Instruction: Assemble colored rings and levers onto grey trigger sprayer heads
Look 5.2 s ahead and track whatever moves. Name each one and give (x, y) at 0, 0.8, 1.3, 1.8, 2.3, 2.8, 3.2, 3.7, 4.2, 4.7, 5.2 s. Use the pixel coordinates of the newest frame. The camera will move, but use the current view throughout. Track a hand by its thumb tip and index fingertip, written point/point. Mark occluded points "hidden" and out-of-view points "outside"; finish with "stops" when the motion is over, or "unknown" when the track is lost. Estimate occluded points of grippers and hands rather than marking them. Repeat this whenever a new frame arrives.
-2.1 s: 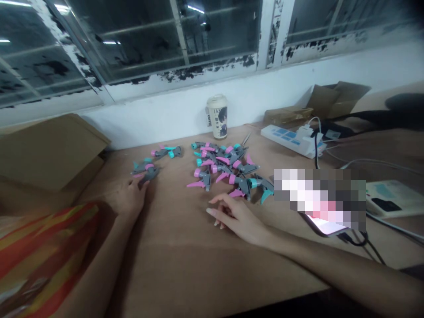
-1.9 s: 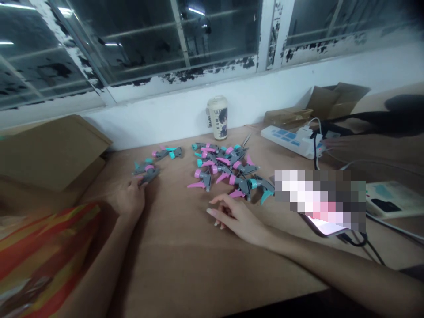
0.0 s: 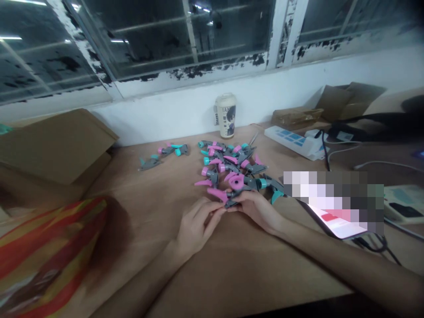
grey sprayer head with pink ring and lever: (231, 194) (235, 219) (239, 221) (233, 207) (231, 207) (234, 209) (233, 214) (234, 211) (233, 210) (236, 208) (231, 209)
small white washer: hidden hidden hidden hidden hidden hidden hidden hidden hidden (207, 193) (217, 204)
left hand: (219, 212)/(223, 208) (218, 220)/(228, 209) (223, 220)/(230, 210) (215, 212)/(224, 202) (216, 210)/(217, 204) (219, 210)/(217, 204) (218, 213)/(216, 209) (218, 215)/(220, 212) (216, 212)/(218, 218) (204, 199)/(205, 203) (214, 201)/(215, 210)
right hand: (234, 198)/(229, 196) (235, 218)/(227, 217) (225, 202)/(224, 213) (222, 214)/(219, 189) (229, 213)/(217, 192) (224, 216)/(221, 202) (222, 224)/(221, 207) (223, 218)/(223, 204) (224, 214)/(224, 204) (222, 211)/(228, 201) (221, 216)/(222, 199)

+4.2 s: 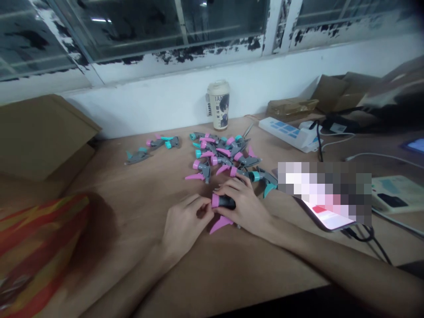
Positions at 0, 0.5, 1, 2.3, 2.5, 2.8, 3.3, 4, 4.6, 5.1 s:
small white washer: hidden (197, 188) (207, 199) (213, 202) (213, 203) (212, 203) (215, 200) hidden hidden hidden
left hand: (207, 208)/(208, 213) (194, 194)/(195, 198) (204, 197)/(205, 206) (211, 202)/(207, 202) (210, 204)/(209, 201) (213, 207)/(213, 203) (211, 202)/(212, 201) (210, 205)/(211, 204) (211, 197)/(213, 199) (216, 199)/(214, 201)

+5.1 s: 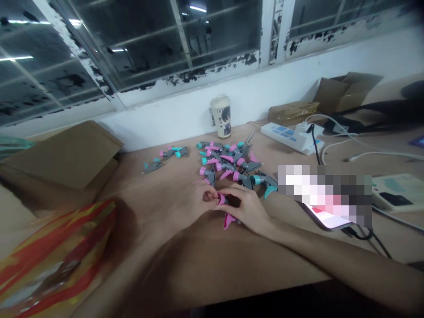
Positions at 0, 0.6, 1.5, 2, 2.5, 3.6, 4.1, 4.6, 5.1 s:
grey sprayer head with pink ring and lever: (229, 204) (225, 196) (241, 185) stops
grey sprayer head with teal ring and lever: (181, 152) (181, 152) (181, 152) (181, 152) hidden (227, 234) (240, 220) (232, 224) (230, 224)
grey sprayer head with teal ring and lever: (152, 166) (152, 166) (152, 166) (155, 174) (166, 197) (151, 202) (159, 202) stops
grey sprayer head with pink ring and lever: (167, 154) (167, 154) (167, 154) (175, 164) (183, 190) (176, 185) stops
left hand: (220, 200)/(219, 201) (190, 185)/(191, 186) (177, 150)/(170, 150) (177, 167)/(175, 162) (171, 200)/(168, 187) (182, 203)/(177, 191) (233, 230)/(235, 225) (227, 233)/(223, 221) (228, 230)/(223, 219)
right hand: (217, 206)/(218, 194) (218, 203)/(218, 188) (214, 170)/(211, 161) (193, 164)/(194, 158) unknown

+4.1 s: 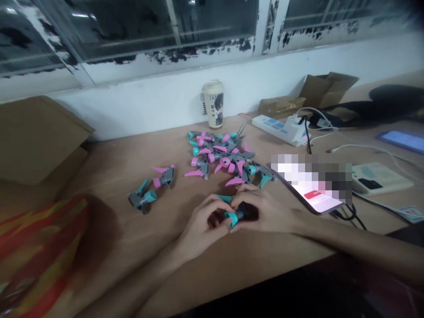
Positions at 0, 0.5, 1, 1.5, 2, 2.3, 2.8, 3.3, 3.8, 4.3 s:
grey sprayer head with teal ring and lever: (240, 212) (231, 216) (229, 215) (230, 212) (231, 209) (233, 208) (233, 209) (229, 202) (226, 209) (228, 211)
small white washer: hidden hidden hidden hidden hidden hidden (216, 206) (221, 206) (226, 213) (227, 217)
left hand: (232, 223)/(234, 217) (225, 226)/(220, 215) (227, 223)/(220, 212) (226, 218)/(219, 213) (218, 215)/(223, 219) (218, 214)/(222, 220) (210, 201)/(211, 209) (216, 202)/(218, 211) (219, 214)/(221, 210) (221, 221)/(225, 216)
right hand: (235, 230)/(234, 213) (226, 234)/(225, 218) (224, 232)/(226, 221) (225, 223)/(226, 217) (226, 218)/(224, 210) (228, 215)/(224, 207) (229, 221)/(226, 209) (234, 216)/(227, 200) (230, 226)/(223, 206) (231, 230)/(223, 209)

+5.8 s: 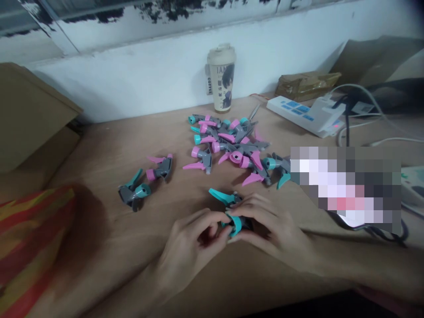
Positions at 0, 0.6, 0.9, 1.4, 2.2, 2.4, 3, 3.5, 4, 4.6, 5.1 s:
grey sprayer head with teal ring and lever: (236, 221) (233, 218) (233, 218) (236, 209) (261, 186) stops
grey sprayer head with teal ring and lever: (134, 193) (134, 193) (134, 193) (134, 193) (152, 188) (177, 190) (231, 215) (232, 220) stops
small white washer: (232, 225) (231, 224) (230, 224) (233, 215) hidden hidden hidden hidden hidden hidden hidden
left hand: (226, 228)/(230, 227) (226, 237)/(232, 224) (224, 239)/(232, 224) (196, 211)/(201, 206) (157, 197)/(155, 186) (182, 197)/(179, 191) (227, 226)/(221, 208) (214, 229)/(224, 216) (209, 225)/(223, 216) (214, 222)/(224, 208) (215, 227)/(226, 213)
right hand: (236, 237)/(228, 218) (236, 235)/(228, 213) (237, 235)/(229, 216) (240, 227)/(231, 207) (222, 205)/(216, 189) (221, 216)/(215, 203) (229, 218)/(226, 210) (228, 221)/(228, 216) (227, 226)/(227, 215) (223, 232)/(229, 212) (224, 230)/(229, 214)

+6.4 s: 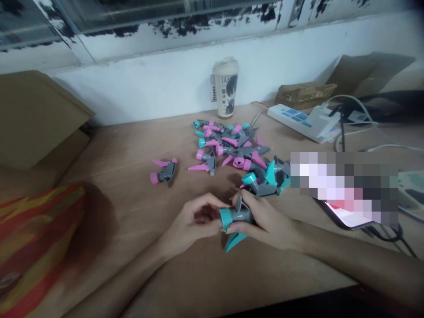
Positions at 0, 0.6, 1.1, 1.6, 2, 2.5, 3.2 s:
grey sprayer head with teal ring and lever: (237, 219) (242, 219) (240, 221) (240, 222) (242, 224) stops
left hand: (226, 224)/(227, 213) (224, 234)/(219, 218) (224, 227)/(224, 210) (213, 216)/(224, 210) (211, 219)/(223, 217) (217, 222)/(221, 221) (214, 217)/(217, 226)
right hand: (228, 228)/(235, 213) (235, 201)/(221, 219) (234, 210)/(224, 217) (231, 211)/(230, 222) (233, 213)/(231, 222) (232, 215)/(227, 222) (234, 209)/(232, 223)

